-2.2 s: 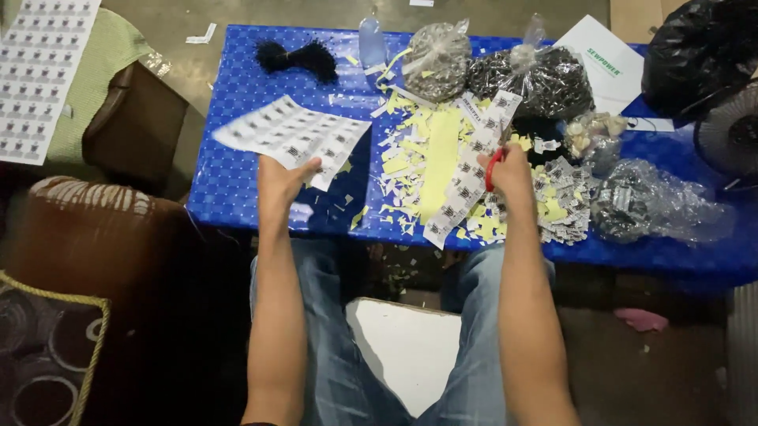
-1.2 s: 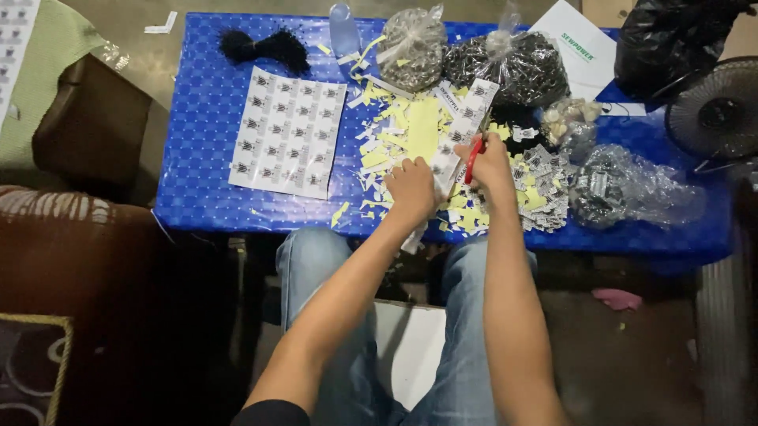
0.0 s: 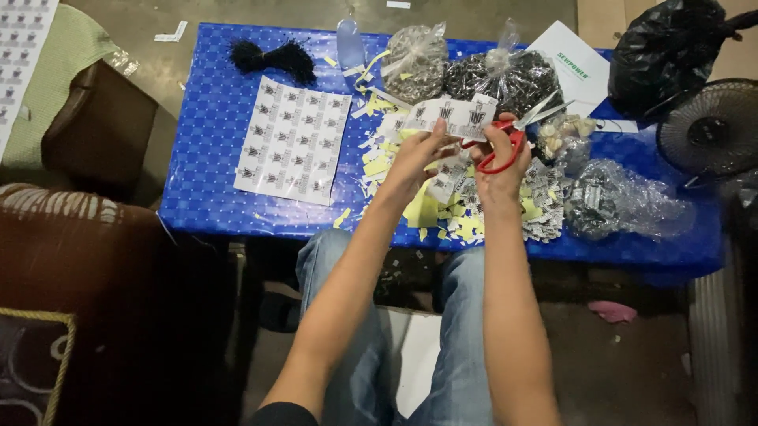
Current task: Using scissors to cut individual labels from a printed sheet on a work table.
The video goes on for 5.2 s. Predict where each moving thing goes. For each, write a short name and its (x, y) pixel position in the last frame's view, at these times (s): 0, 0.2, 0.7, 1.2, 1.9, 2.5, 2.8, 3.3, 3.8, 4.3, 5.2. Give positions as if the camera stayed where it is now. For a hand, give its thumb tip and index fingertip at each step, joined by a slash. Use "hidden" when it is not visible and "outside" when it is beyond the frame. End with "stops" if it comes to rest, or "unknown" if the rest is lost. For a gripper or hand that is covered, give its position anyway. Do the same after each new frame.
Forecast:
red-handled scissors: (509, 136) (506, 134) (447, 150) (453, 149) (454, 149) (451, 148) (454, 150) (455, 150) (461, 148) (499, 135) (449, 149)
shorter label strip: (443, 117) (417, 105) (406, 98) (417, 103) (417, 106) (415, 109) (417, 110) (415, 114) (411, 117) (420, 115) (415, 105)
left hand: (446, 117)/(447, 135) (442, 117)/(437, 126) (432, 101)/(431, 117) (450, 106)/(447, 122) (441, 109)/(437, 125) (438, 117)/(431, 131) (442, 121)/(434, 136) (442, 123)/(435, 139) (447, 126)/(440, 140) (448, 116)/(443, 134) (446, 105)/(445, 133)
right hand: (486, 126)/(501, 118) (480, 129)/(496, 120) (426, 146)/(425, 146) (438, 135)/(428, 152) (437, 135)/(432, 158) (432, 131)/(432, 162) (433, 131)/(437, 161) (435, 134)/(441, 163) (445, 127)/(448, 158) (477, 128)/(486, 118) (429, 139)/(424, 153)

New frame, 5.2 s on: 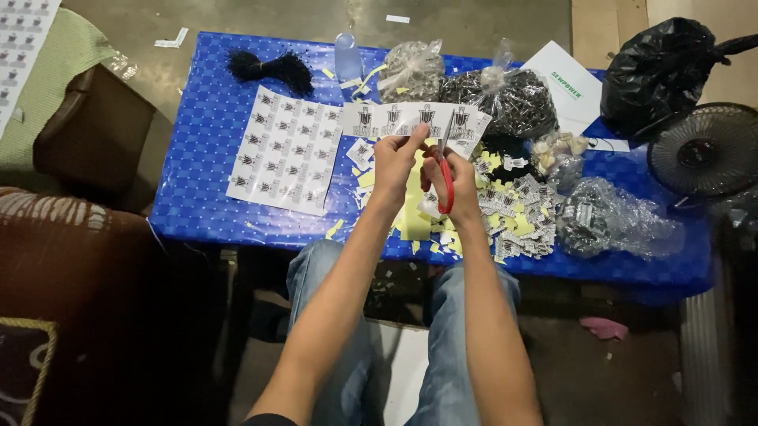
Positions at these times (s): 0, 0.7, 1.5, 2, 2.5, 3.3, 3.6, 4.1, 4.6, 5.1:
red-handled scissors: (443, 166) (441, 165) (446, 166) (487, 151) (430, 171) (438, 169) (445, 166) (451, 164) (488, 154) (430, 173)
shorter label strip: (410, 121) (410, 120) (404, 125) (428, 124) (415, 116) (421, 122) (417, 125) (421, 124) (442, 134) (411, 120)
left hand: (440, 123)/(439, 150) (428, 126)/(428, 151) (434, 134)/(432, 151) (445, 137)/(442, 148) (427, 121)/(429, 142) (430, 134)/(428, 148) (439, 141)/(436, 155) (441, 139)/(436, 150) (439, 136)/(439, 149) (408, 120)/(408, 137)
right hand: (423, 156)/(418, 169) (419, 153)/(423, 173) (424, 149)/(431, 178) (466, 143)/(474, 139) (408, 159)/(407, 160) (418, 153)/(423, 181) (425, 145)/(430, 180) (434, 144)/(432, 171) (466, 149)/(479, 138) (402, 167)/(410, 160)

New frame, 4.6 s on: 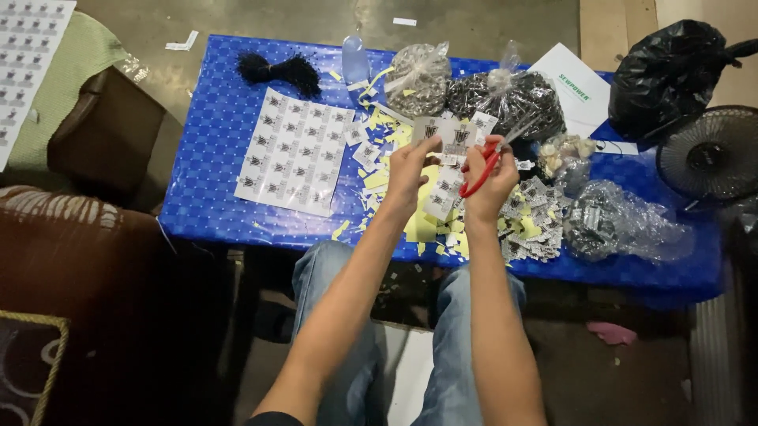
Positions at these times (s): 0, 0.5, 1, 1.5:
red-handled scissors: (491, 155) (433, 174) (435, 175) (442, 170)
shorter label strip: (445, 135) (414, 122) (434, 128) (441, 125)
left hand: (443, 137)/(442, 150) (411, 121)/(411, 138) (433, 128)/(427, 145) (433, 128)/(430, 147)
right hand: (469, 150)/(482, 139) (406, 168)/(414, 161) (415, 162)/(413, 169) (424, 154)/(421, 174)

